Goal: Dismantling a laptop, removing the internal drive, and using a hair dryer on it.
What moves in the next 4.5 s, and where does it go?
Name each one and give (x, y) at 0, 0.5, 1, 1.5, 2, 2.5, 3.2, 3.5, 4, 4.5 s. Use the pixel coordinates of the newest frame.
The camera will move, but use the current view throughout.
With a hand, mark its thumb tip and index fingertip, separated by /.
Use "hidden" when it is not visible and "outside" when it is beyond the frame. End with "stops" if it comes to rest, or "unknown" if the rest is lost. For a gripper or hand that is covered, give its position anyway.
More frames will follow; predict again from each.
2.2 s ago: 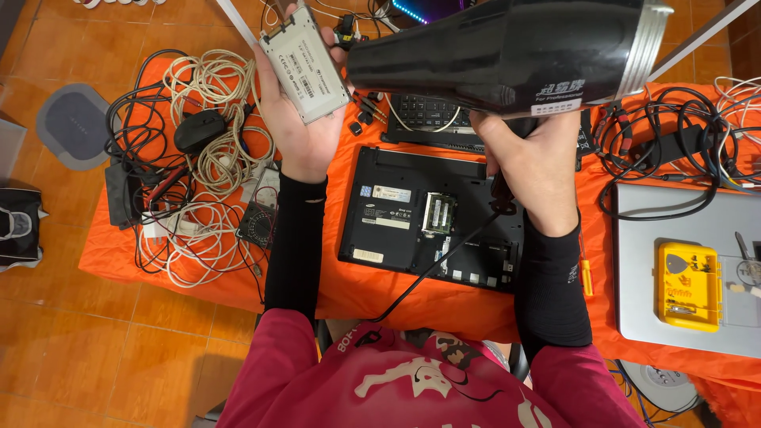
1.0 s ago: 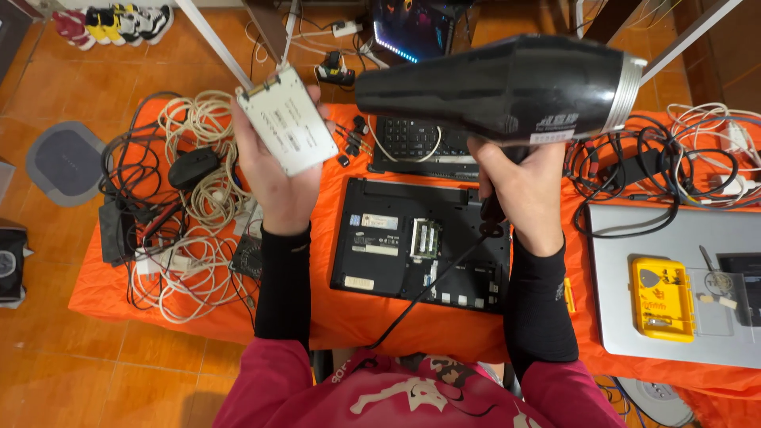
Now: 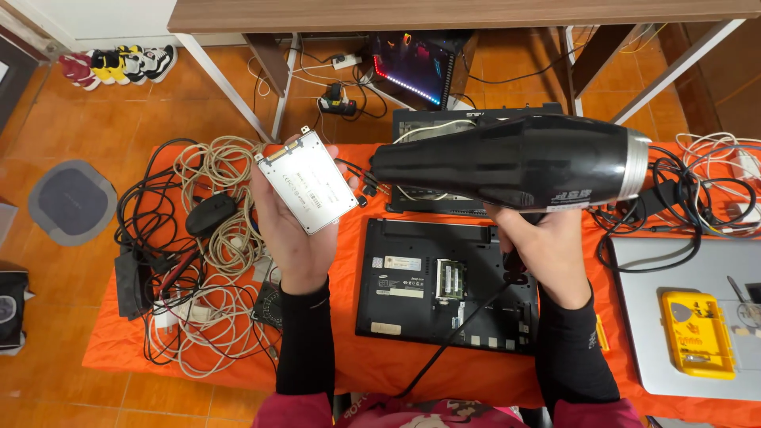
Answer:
silver SSD drive in metal bracket: (307, 183) (316, 184) (328, 182) (337, 176) (352, 180) (338, 168) (310, 168) (315, 181) (328, 166) (361, 186)
black hair dryer: (523, 166) (525, 173) (530, 177) (527, 176) (520, 178) (523, 175) (520, 175) (506, 177) (515, 176) (507, 173)
left hand: (250, 169)/(301, 139) (256, 169)/(310, 135) (275, 167)/(325, 138) (302, 164)/(331, 140) (355, 162)/(338, 134) (341, 157)/(324, 131) (269, 168)/(290, 142) (266, 159)/(292, 160) (287, 160)/(325, 127) (328, 177)/(366, 165)
right hand: (493, 206)/(494, 201) (491, 213)/(494, 208) (496, 217)/(499, 211) (495, 218)/(501, 209) (486, 221)/(493, 213) (489, 216)/(496, 208) (486, 216)/(489, 210) (480, 221)/(484, 212) (485, 217)/(489, 209) (496, 207)/(528, 184)

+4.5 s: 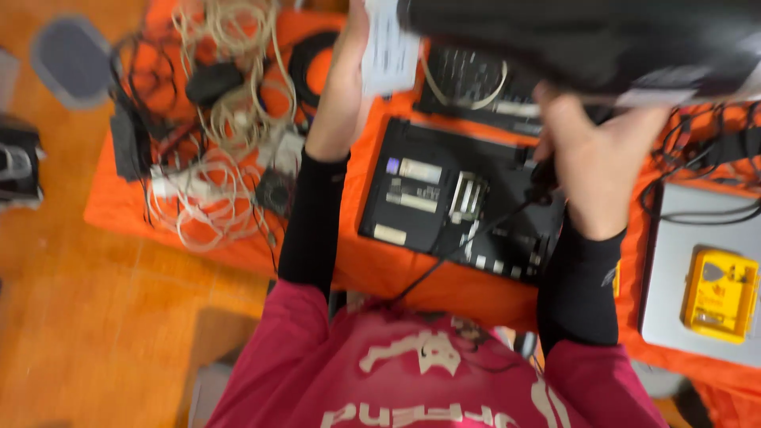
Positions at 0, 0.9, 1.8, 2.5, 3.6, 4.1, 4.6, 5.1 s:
silver SSD drive in metal bracket: (388, 45) (217, 54) (268, 28) (319, 36) (372, 31) (414, 58) (483, 150) (484, 161)
black hair dryer: (583, 42) (401, 58) (353, 52) stops
left hand: (350, 21)/(399, 16) (243, 61)/(155, 72) (189, 67)/outside (242, 42)/outside (303, 9)/outside (357, 30)/outside (464, 115)/(505, 94) (468, 134)/(497, 127)
right hand: (551, 93)/(603, 68) (412, 65)/(413, 66) (489, 113)/(483, 95) (620, 148)/(628, 144) (599, 150)/(613, 140) (593, 148)/(598, 137) (481, 204)/(543, 123) (472, 203)/(523, 128)

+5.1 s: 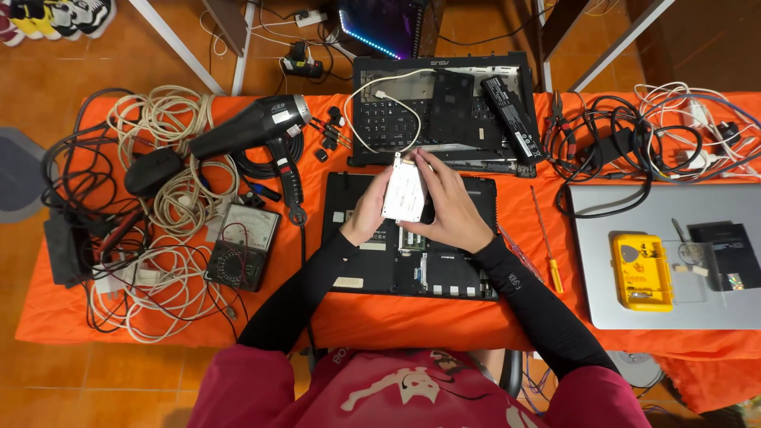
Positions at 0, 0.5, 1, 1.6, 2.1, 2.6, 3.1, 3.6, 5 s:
silver SSD drive in metal bracket: (404, 190) (405, 193) (415, 195) (415, 195) (403, 178) (418, 168) (414, 170) (406, 177) (418, 177)
left hand: (386, 172)/(410, 160) (385, 173)/(411, 166) (395, 182)/(419, 170) (405, 186)/(417, 158) (393, 178)/(389, 148) (395, 174)/(394, 150) (396, 176)/(395, 153) (396, 177)/(388, 156) (409, 198)/(403, 153)
right hand: (404, 228)/(420, 157) (407, 228)/(420, 163) (409, 232)/(426, 165) (409, 232)/(421, 169) (420, 209)/(420, 178) (429, 194)/(436, 191) (427, 197)/(429, 183) (425, 203)/(424, 175) (416, 221)/(433, 161)

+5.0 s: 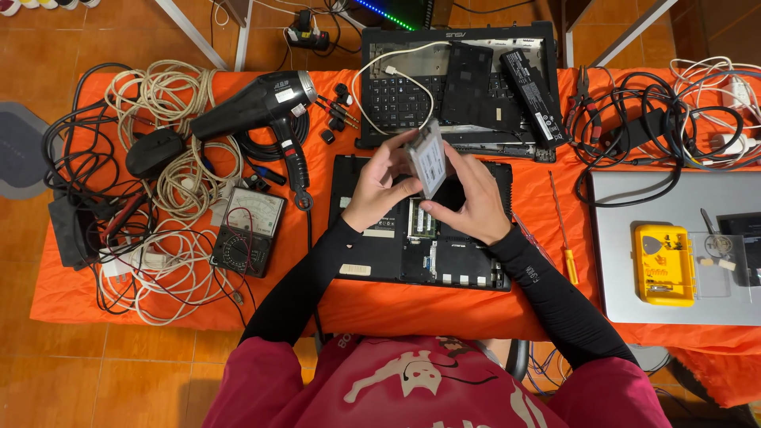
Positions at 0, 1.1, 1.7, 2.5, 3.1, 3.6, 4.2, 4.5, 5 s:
left hand: (418, 182)/(412, 132) (427, 193)/(427, 149) (427, 192)/(427, 150) (427, 194)/(427, 151) (427, 196)/(424, 146) stops

